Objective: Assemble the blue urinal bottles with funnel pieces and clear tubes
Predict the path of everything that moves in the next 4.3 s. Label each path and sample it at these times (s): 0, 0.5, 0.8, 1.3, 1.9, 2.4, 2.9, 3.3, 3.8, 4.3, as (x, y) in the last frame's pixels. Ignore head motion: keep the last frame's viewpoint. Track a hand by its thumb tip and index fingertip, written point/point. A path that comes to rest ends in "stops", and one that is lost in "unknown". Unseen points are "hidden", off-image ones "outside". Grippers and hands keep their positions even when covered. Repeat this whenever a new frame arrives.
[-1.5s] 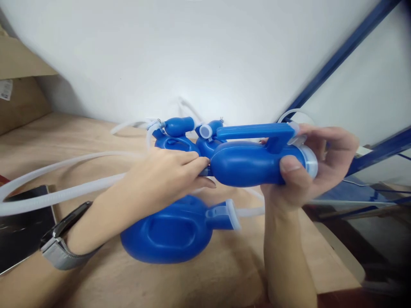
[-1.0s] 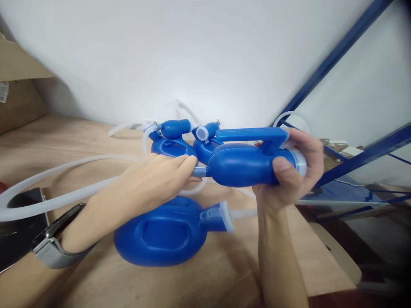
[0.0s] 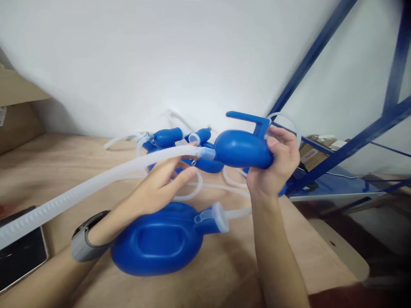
blue funnel piece with handle: (243, 149) (238, 151) (235, 152) (230, 156) (242, 160) (239, 167) (238, 160) (226, 166) (240, 161) (227, 164)
clear corrugated tube: (26, 224) (32, 217) (36, 219) (33, 232) (33, 265) (41, 240) (45, 249) (32, 259) (21, 262) (5, 273)
left hand: (197, 167)/(196, 164) (191, 161)/(197, 172) (190, 160)/(193, 180) (192, 165)/(194, 179) (198, 182)/(193, 208) (202, 184)/(191, 195) (199, 167)/(198, 189) (192, 172)/(185, 189) (190, 178)/(181, 189) (192, 176)/(183, 191)
right hand: (270, 139)/(269, 131) (268, 143)/(267, 138) (261, 145)/(263, 138) (257, 146)/(254, 143) (263, 152)/(276, 136) (251, 165)/(275, 144) (250, 156)/(271, 138) (229, 165)/(251, 153) (247, 161)/(271, 146) (233, 163)/(256, 150)

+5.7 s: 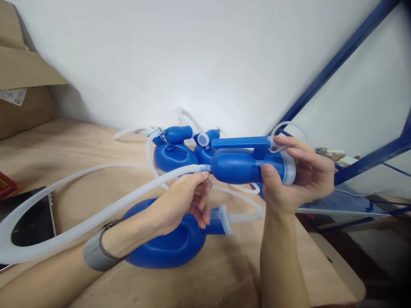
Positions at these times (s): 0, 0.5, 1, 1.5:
blue funnel piece with handle: (248, 166) (229, 162) (193, 138) (188, 178)
blue urinal bottle: (165, 240) (165, 240) (165, 240) (178, 223)
clear corrugated tube: (13, 252) (34, 192) outside outside
left hand: (208, 172)/(208, 192) (195, 169)/(197, 158) (164, 161)/(156, 183) (176, 199)/(156, 224)
right hand: (257, 163)/(290, 151) (253, 145)/(260, 136) (224, 223)/(240, 166) (208, 229)/(214, 211)

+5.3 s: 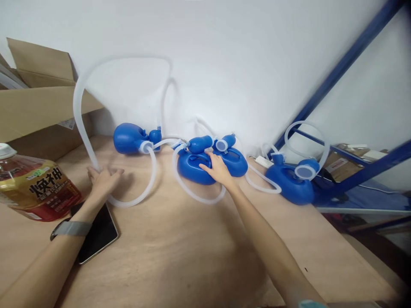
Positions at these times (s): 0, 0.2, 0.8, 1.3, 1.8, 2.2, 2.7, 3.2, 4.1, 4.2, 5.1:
clear corrugated tube: (96, 65) (96, 62) (130, 65) stops
blue urinal bottle: (196, 168) (201, 177) (221, 207) (236, 210) (234, 208) (235, 211) (235, 212) (235, 212) (242, 210) (242, 211) (246, 206)
blue funnel piece with handle: (200, 144) (204, 151) (227, 171) (229, 176) (224, 176) (224, 177) (221, 176) (225, 178) (231, 180) (231, 181) (237, 181)
clear corrugated tube with cap: (209, 202) (208, 206) (226, 236) (239, 239) (244, 238) (248, 243) (248, 243) (249, 259) (271, 248) (271, 248) (283, 235)
left hand: (126, 169)/(114, 165) (123, 167)/(106, 162) (216, 178)/(201, 182) (214, 175)/(201, 182) (208, 170)/(197, 178) (221, 179)/(220, 166) (218, 181)/(203, 177) (197, 170)/(187, 167) (210, 163)/(203, 171) (200, 155)/(198, 164) (218, 175)/(206, 177)
right hand: (201, 163)/(204, 153) (208, 170)/(207, 160) (225, 193)/(228, 174) (219, 192)/(222, 163) (218, 191)/(215, 165) (216, 190)/(214, 164) (213, 189)/(216, 167) (217, 192)/(213, 168) (221, 199)/(222, 169) (221, 200)/(222, 171) (228, 199)/(225, 170)

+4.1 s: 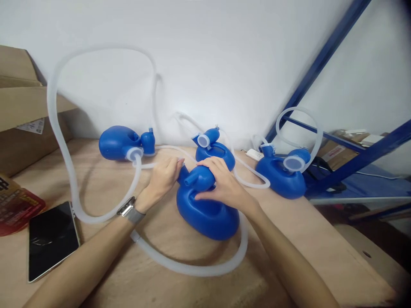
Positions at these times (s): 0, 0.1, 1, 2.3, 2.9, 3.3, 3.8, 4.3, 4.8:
blue urinal bottle: (208, 212) (208, 213) (213, 208) (219, 206) (201, 210) stops
blue funnel piece with handle: (202, 178) (202, 179) (208, 179) (214, 179) (220, 173) (222, 168) (212, 157) (173, 140) (176, 152)
clear corrugated tube with cap: (241, 254) (241, 254) (252, 239) (271, 245) stops
white plastic ring: hidden hidden (184, 169) (147, 209) stops
translucent white lid: hidden hidden hidden hidden hidden hidden (231, 154) (205, 136) (203, 144)
left hand: (183, 160)/(178, 169) (172, 152)/(173, 162) (189, 173)/(179, 175) (184, 167)/(178, 172) (216, 186)/(212, 163) (214, 179)/(217, 157) (194, 161)/(189, 152) (169, 151)/(168, 137) (185, 170)/(184, 135)
right hand: (194, 199)/(194, 166) (195, 200)/(194, 168) (202, 199)/(198, 167) (211, 197)/(208, 168) (227, 182)/(223, 146) (235, 161)/(223, 148) (226, 152)/(227, 143) (191, 155)/(193, 131) (199, 167)/(191, 132)

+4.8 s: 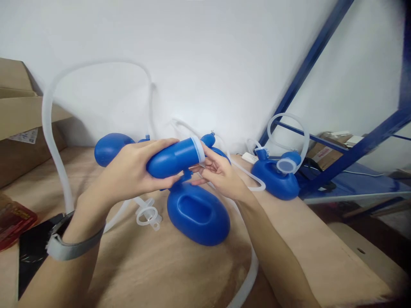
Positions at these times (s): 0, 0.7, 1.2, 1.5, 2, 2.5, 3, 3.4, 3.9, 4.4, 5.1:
blue urinal bottle: (198, 216) (198, 216) (198, 216) (198, 216) (198, 216) (198, 216) (196, 216) (203, 199) stops
blue funnel piece with handle: (173, 159) (163, 185) (163, 169) (172, 177) (154, 189) (152, 168) (157, 182) (160, 181) (159, 187) stops
white plastic ring: (146, 216) (146, 216) (146, 216) (146, 216) (146, 216) (146, 216) (146, 216) (146, 216) (146, 216) (146, 224) (165, 189)
translucent white lid: (199, 150) (220, 160) hidden hidden hidden hidden hidden hidden hidden hidden hidden
white plastic ring: hidden (192, 180) (184, 163) (194, 170) (203, 173) (197, 179) (196, 185) hidden hidden hidden hidden
left hand: (183, 176)/(181, 142) (163, 202)/(179, 165) (168, 185)/(171, 157) (172, 193)/(182, 162) (151, 205)/(169, 172) (158, 178)/(152, 164) (163, 187)/(158, 178) (163, 185)/(163, 171) (161, 176)/(159, 168) (139, 215)/(147, 215) (168, 178)/(170, 177)
right hand: (197, 172)/(188, 139) (221, 163)/(210, 165) (200, 172)/(196, 158) (188, 182)/(195, 184) (213, 183)/(210, 185) (187, 183)/(191, 184) (191, 222)/(184, 180) (211, 201)/(202, 178) outside (192, 241)/(178, 228) (203, 201)/(194, 176)

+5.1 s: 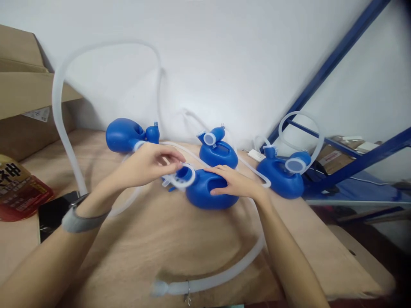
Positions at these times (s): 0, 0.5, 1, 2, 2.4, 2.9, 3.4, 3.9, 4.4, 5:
blue funnel piece with handle: (172, 175) (172, 175) (172, 175) (172, 175) (173, 171) (173, 171) (159, 160) (163, 163) (162, 168) (163, 168)
white plastic ring: (184, 176) (183, 164) (188, 168) (184, 170) stops
left hand: (183, 166)/(183, 166) (186, 165)/(184, 163) (192, 175)/(183, 177) (198, 179)/(205, 169) (185, 165)/(185, 160) (175, 179)/(172, 166) (159, 169)/(158, 159) (163, 172)/(165, 160) (159, 177)/(165, 161) (161, 178)/(167, 163)
right hand: (211, 191)/(203, 168) (205, 185)/(202, 170) (205, 185)/(203, 171) (205, 188)/(206, 176) (208, 187)/(209, 177) (203, 182)/(200, 172) (196, 163)/(195, 162) (194, 173)/(195, 178) (192, 170)/(189, 173) (198, 177)/(197, 174)

